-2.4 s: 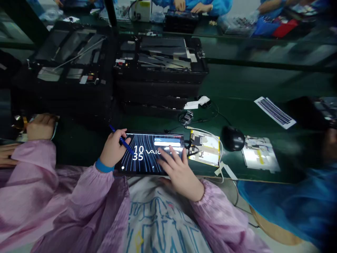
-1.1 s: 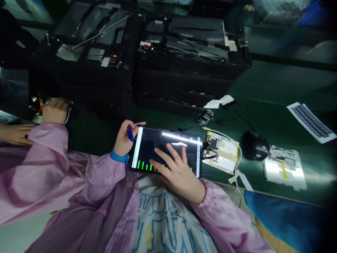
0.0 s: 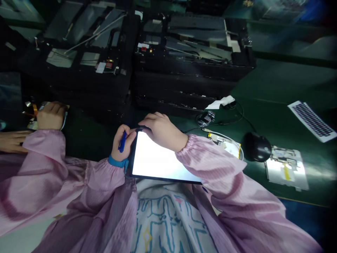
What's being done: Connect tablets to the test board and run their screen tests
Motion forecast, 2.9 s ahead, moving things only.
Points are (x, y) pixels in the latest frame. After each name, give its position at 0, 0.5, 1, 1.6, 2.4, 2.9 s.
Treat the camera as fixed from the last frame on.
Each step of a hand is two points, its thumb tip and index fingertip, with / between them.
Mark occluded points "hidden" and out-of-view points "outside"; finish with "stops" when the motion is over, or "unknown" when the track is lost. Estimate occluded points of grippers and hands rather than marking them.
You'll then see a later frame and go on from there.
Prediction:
clear protective film: (145, 132) (167, 144) (232, 159) (181, 175) (264, 138) (268, 129)
right hand: (144, 128)/(139, 126) (167, 143)/(166, 147) (255, 155)/(257, 158) (189, 233)/(175, 205) (290, 111)/(268, 115) (287, 101)/(269, 104)

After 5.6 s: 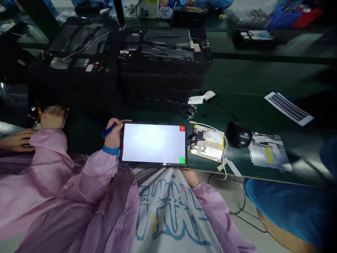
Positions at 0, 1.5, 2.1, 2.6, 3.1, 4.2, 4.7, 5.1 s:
black tablet: (154, 144) (151, 143) (152, 141) (151, 139) (152, 140) (153, 146) (147, 149) (149, 154)
blue pen: (110, 130) (109, 129) (110, 125) (114, 123) (116, 123) (109, 131) (103, 140) (99, 142)
white charging cable: (225, 143) (225, 143) (228, 139) (233, 142) (235, 140) (227, 142) (225, 140) (223, 139)
left hand: (123, 124)/(117, 125) (123, 123)/(118, 123) (124, 118)/(118, 118) (129, 117)/(120, 117) (130, 117)/(121, 118) (121, 123)/(115, 126) (113, 133)/(112, 135) (112, 133)/(110, 137)

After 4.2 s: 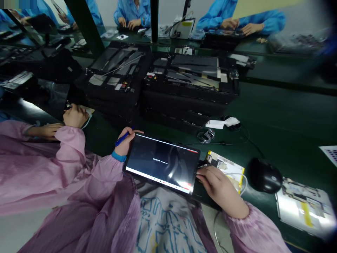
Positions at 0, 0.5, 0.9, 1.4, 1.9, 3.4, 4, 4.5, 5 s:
black tablet: (161, 162) (154, 164) (156, 172) (158, 159) (160, 160) (159, 157) (160, 157) stops
blue pen: (123, 138) (116, 146) (112, 148) (120, 137) (122, 137) (121, 135) (124, 133) (127, 132) (128, 132)
white charging cable: (246, 181) (242, 178) (240, 176) (237, 174) (239, 175) hidden (245, 178) stops
black adapter cable: (222, 143) (222, 143) (222, 143) (222, 143) (222, 143) (224, 140) (231, 142) (240, 141) (240, 141)
left hand: (135, 133)/(129, 134) (126, 142)/(124, 141) (125, 143)/(122, 145) (135, 130)/(127, 132) (137, 131)/(129, 132) (137, 130)/(128, 131) (140, 128)/(131, 130) (144, 128)/(133, 128) (144, 128)/(133, 128)

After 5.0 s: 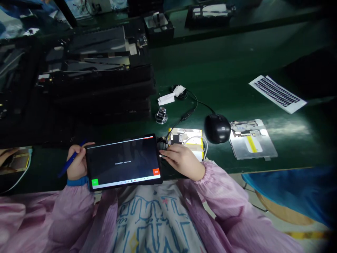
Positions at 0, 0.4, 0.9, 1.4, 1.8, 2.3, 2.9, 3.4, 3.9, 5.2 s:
black tablet: (124, 163) (123, 164) (127, 171) (126, 173) (126, 173) (126, 171) (124, 171) stops
blue pen: (69, 162) (69, 164) (69, 170) (69, 172) (71, 171) stops
black adapter cable: (186, 115) (184, 117) (178, 125) (179, 124) (179, 124) (179, 123) (180, 123) (181, 122) (185, 118) (185, 118)
left hand: (88, 148)/(79, 152) (88, 150)/(78, 154) (83, 156)/(79, 161) (82, 158)/(78, 163) (82, 157)/(80, 162) (83, 156)/(80, 161) (83, 155)/(78, 159) (84, 156)/(80, 160) stops
right hand: (164, 156)/(159, 152) (164, 156)/(159, 152) (162, 166)/(157, 162) (162, 166)/(159, 164) (160, 167)/(160, 168) (159, 165)/(158, 166) (159, 165)/(157, 163) (162, 154)/(163, 153) (124, 184)/(120, 164) (134, 181)/(124, 158)

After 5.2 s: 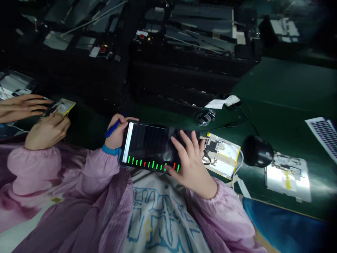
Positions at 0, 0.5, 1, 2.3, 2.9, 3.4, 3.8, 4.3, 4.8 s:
black tablet: (161, 149) (160, 149) (164, 139) (161, 156) (162, 158) (161, 148) (162, 148) (163, 144) (165, 138)
right hand: (168, 163)/(171, 139) (211, 132)/(206, 124) (215, 138)/(203, 128) (205, 139)/(200, 134) (201, 141)/(198, 136) (202, 136)/(198, 131) (196, 144)/(200, 127) (198, 157)/(210, 133) (201, 158)/(214, 134)

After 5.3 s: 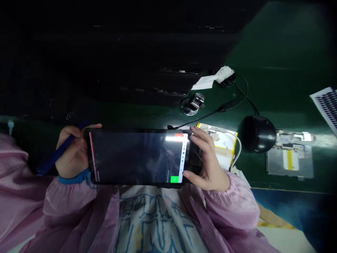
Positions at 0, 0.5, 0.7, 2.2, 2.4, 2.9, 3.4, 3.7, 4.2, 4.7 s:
black tablet: (138, 158) (138, 159) (138, 159) (134, 161) (134, 162) (131, 165) (130, 165) (131, 163) stops
blue pen: (59, 151) (60, 151) (61, 152) (53, 153) (53, 154) (50, 158) stops
left hand: (84, 137)/(79, 136) (83, 139)/(80, 136) (84, 137)/(81, 135) (81, 140)/(74, 137) (80, 140)/(73, 137) (75, 143)/(69, 141) (74, 144)/(68, 140) (75, 144)/(68, 139) (75, 142)/(69, 139) (76, 141)/(69, 139)
right hand: (182, 172)/(192, 137) (178, 174)/(188, 139) (177, 176)/(187, 140) (210, 145)/(216, 133) (209, 145)/(216, 133) (197, 151)/(191, 143) (195, 150)/(192, 141) (194, 149)/(192, 142) (199, 150)/(198, 149) (202, 147)/(197, 148)

